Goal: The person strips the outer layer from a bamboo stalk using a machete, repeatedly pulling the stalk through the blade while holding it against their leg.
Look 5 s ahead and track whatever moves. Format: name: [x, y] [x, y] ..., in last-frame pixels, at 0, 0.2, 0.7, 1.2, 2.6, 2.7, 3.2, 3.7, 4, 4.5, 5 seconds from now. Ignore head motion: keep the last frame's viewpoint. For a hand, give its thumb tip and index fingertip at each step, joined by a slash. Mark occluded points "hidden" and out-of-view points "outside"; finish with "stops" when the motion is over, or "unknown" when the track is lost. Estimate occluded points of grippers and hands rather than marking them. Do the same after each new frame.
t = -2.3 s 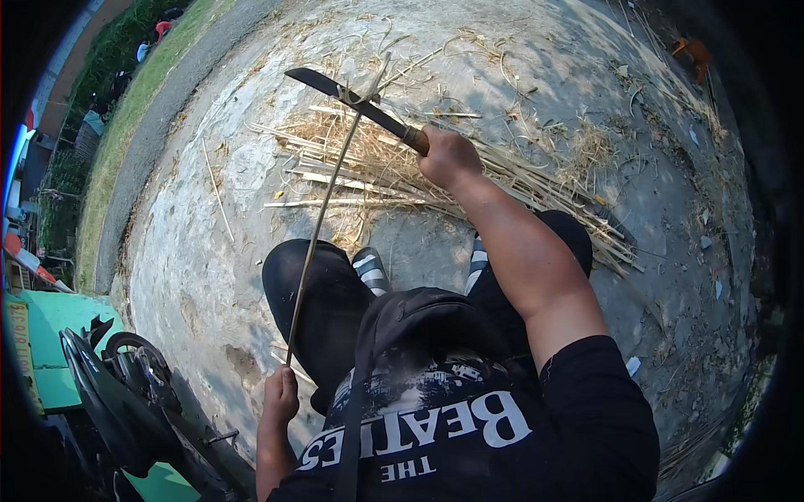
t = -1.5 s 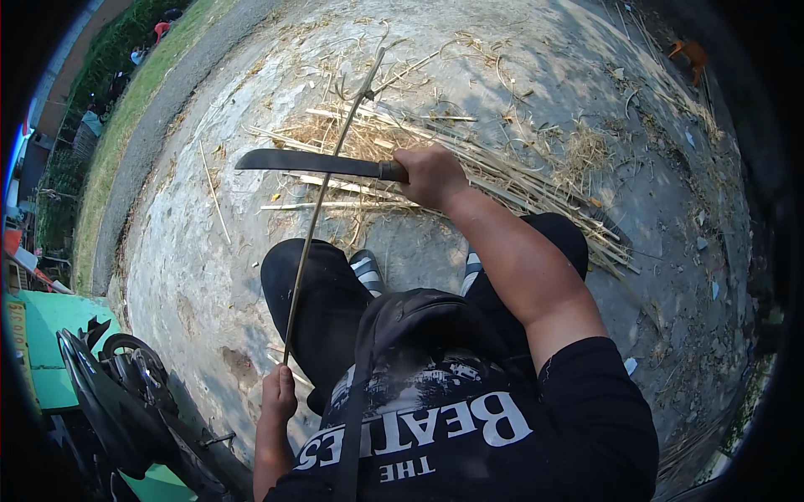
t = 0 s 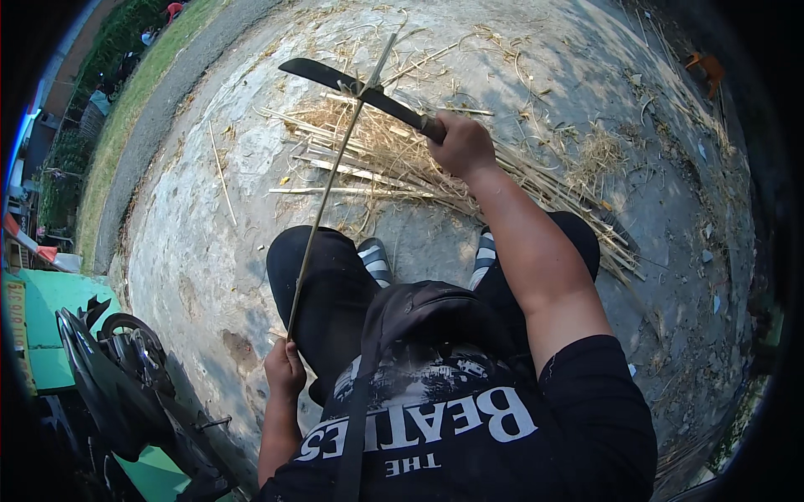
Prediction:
machete with wooden handle: [369, 95] [377, 96] [375, 100] [379, 99] [375, 109] [371, 107] [379, 110] [344, 121] [332, 145] [331, 153] [340, 130]
long thin bamboo strip: [324, 201] [326, 200] [330, 210] [325, 204] [323, 215] [321, 209] [329, 216] [315, 200] [316, 202] [321, 198] [344, 193]
left hand: [293, 340]/[294, 353] [292, 338]/[292, 352] [287, 341]/[287, 354] [287, 343]/[288, 356] [288, 352]/[291, 371] [290, 356]/[292, 373] [289, 357]/[292, 374] [300, 355]/[306, 368] stops
right hand: [429, 133]/[437, 129] [427, 146]/[436, 141] [440, 132]/[444, 128] [442, 134]/[447, 130] [435, 147]/[438, 137] [426, 154]/[426, 143] [434, 153]/[437, 143] [408, 156]/[420, 136] [403, 168]/[412, 153] [404, 172]/[409, 149] [420, 159]/[422, 133]

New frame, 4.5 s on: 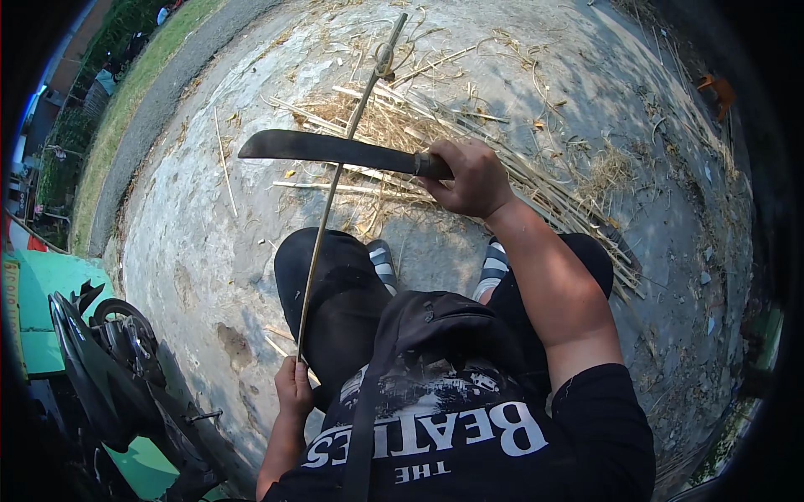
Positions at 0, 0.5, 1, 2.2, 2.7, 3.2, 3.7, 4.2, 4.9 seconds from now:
machete with wooden handle: [349, 152] [362, 129] [353, 141] [406, 96] [408, 103] [402, 106] [396, 102] [394, 115] [412, 114]
long thin bamboo strip: [330, 196] [354, 192] [368, 201] [359, 209] [356, 207] [346, 204] stops
left hand: [299, 362]/[307, 370] [301, 363]/[306, 368] [298, 361]/[302, 364] [285, 351]/[286, 365] [273, 350]/[274, 369] [274, 350]/[273, 366] [274, 349]/[273, 364] [275, 353]/[280, 373] [282, 345]/[282, 362]
right hand: [425, 178]/[432, 155] [444, 167]/[450, 140] [455, 160]/[464, 133] [466, 145]/[473, 138] [472, 158]/[475, 150] [472, 150]/[475, 143] [458, 153]/[462, 144] [462, 158]/[462, 149] [476, 161]/[474, 151]

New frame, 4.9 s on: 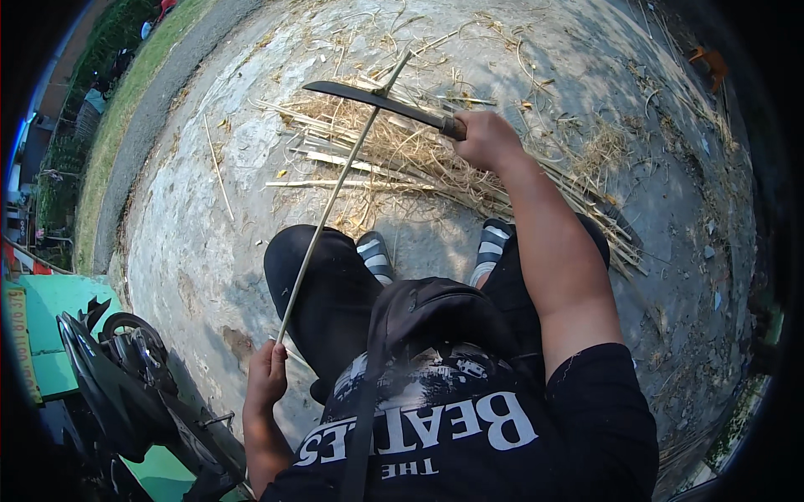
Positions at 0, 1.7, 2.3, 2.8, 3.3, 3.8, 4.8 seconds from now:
machete with wooden handle: [389, 104] [357, 190] [394, 161] [386, 145] [354, 203] [371, 187] [363, 196]
long thin bamboo strip: [332, 201] [307, 273] [301, 284] [297, 278] [299, 283] [294, 282] [308, 275]
left hand: [279, 342]/[282, 360] [263, 336]/[252, 350] [246, 347]/[233, 356] [264, 334]/[253, 340] [273, 318]/[258, 331] [264, 319]/[248, 332] [276, 312]/[263, 324]
right hand: [457, 145]/[455, 136] [438, 193]/[432, 184] [463, 181]/[458, 170] [457, 168]/[457, 157] [435, 196]/[433, 184] [442, 201]/[435, 187] [442, 192]/[440, 183]

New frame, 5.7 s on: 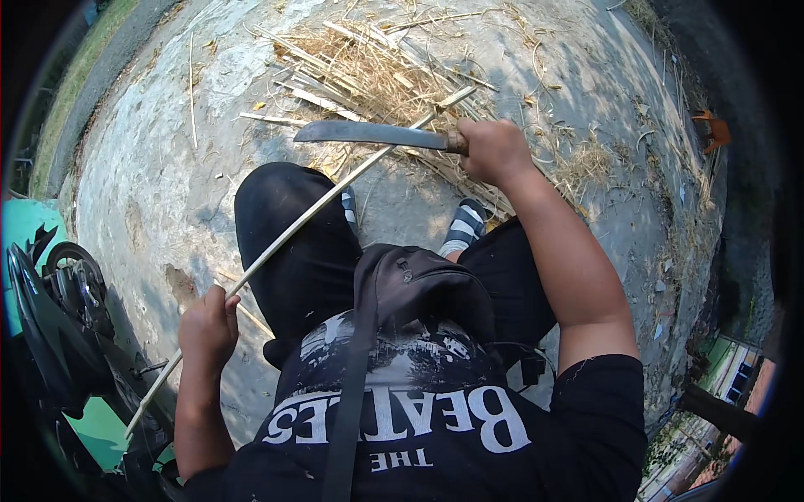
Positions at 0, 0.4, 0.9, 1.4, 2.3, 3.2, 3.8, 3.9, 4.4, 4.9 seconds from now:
machete with wooden handle: [383, 133] [425, 90] [397, 141] [456, 113] [444, 132] [485, 121] [450, 85] [421, 123] [388, 92] [372, 97]
long thin bamboo strip: [288, 233] [296, 222] [306, 226] [322, 233] [339, 230] [341, 227] [347, 215] [342, 222] [307, 220] [310, 205]
left hand: [235, 291]/[222, 300] [239, 286]/[227, 292] [245, 287]/[233, 293] [262, 280]/[245, 284] [266, 285]/[251, 290] [258, 288]/[250, 289] [265, 287]/[251, 293] [266, 284]/[252, 289] [260, 277]/[248, 287] [266, 266]/[252, 280]
right hand: [474, 145]/[473, 135] [473, 141]/[493, 122] [468, 168]/[493, 150] [502, 150]/[528, 144] [508, 173]/[533, 170] [538, 155]/[563, 152] [507, 142]/[533, 143] [490, 170]/[519, 159] [444, 136]/[469, 133] [434, 140]/[460, 137]

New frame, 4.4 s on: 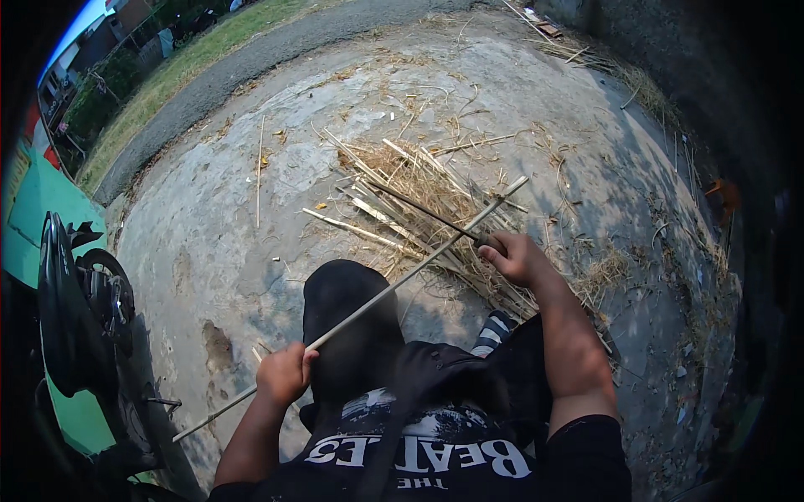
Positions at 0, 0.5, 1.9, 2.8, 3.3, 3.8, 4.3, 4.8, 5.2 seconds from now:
machete with wooden handle: [435, 216] [423, 219] [379, 260] [392, 239] [416, 226] [448, 208] [468, 190] [488, 178] [433, 212]
long thin bamboo strip: [359, 311] [364, 299] [378, 260] [371, 265] [363, 285] [355, 300] [357, 297] [363, 288] [367, 282]
left hand: [312, 349]/[297, 355] [320, 341]/[304, 350] [317, 335]/[302, 348] [316, 337]/[304, 348] [319, 336]/[303, 338] [302, 344]/[289, 351] [307, 344]/[288, 358] stops
right hand: [476, 254]/[496, 251] [468, 257]/[488, 254] [432, 281]/[454, 268] [468, 263]/[467, 255] [474, 261]/[475, 252] [493, 253]/[493, 243] [508, 243]/[511, 235] [520, 234]/[522, 224] [495, 248]/[498, 240]

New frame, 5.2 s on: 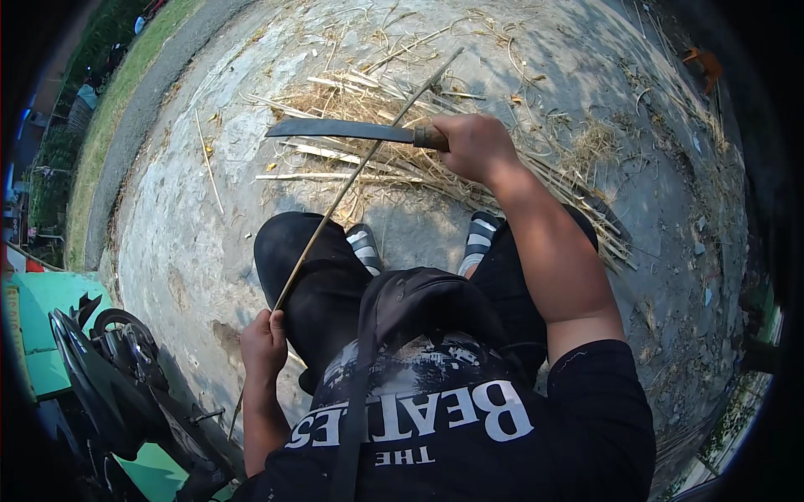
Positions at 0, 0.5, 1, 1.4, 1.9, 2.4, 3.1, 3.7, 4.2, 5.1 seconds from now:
machete with wooden handle: [358, 129] [345, 142] [332, 172] [332, 173] [329, 195] [307, 210] [328, 123] [305, 192] [315, 162] [333, 130]
long thin bamboo strip: [320, 227] [328, 211] [343, 203] [338, 212] [315, 224] [294, 235] [288, 246] [303, 228] [304, 216] [307, 212]
left hand: [279, 310]/[273, 330] [284, 309]/[277, 328] [283, 316]/[281, 331] [284, 316]/[280, 333] [282, 308]/[279, 326] [271, 309]/[273, 324] [270, 300]/[275, 314] [279, 294]/[279, 311] [281, 296]/[280, 314] [279, 288]/[277, 306]
right hand: [444, 146]/[444, 137] [437, 155]/[437, 144] [435, 166]/[439, 154] [437, 167]/[438, 153] [415, 175]/[419, 166] [395, 189]/[390, 178] [401, 161]/[399, 150] [395, 187]/[388, 179] [405, 169]/[399, 161] [414, 163]/[412, 153]

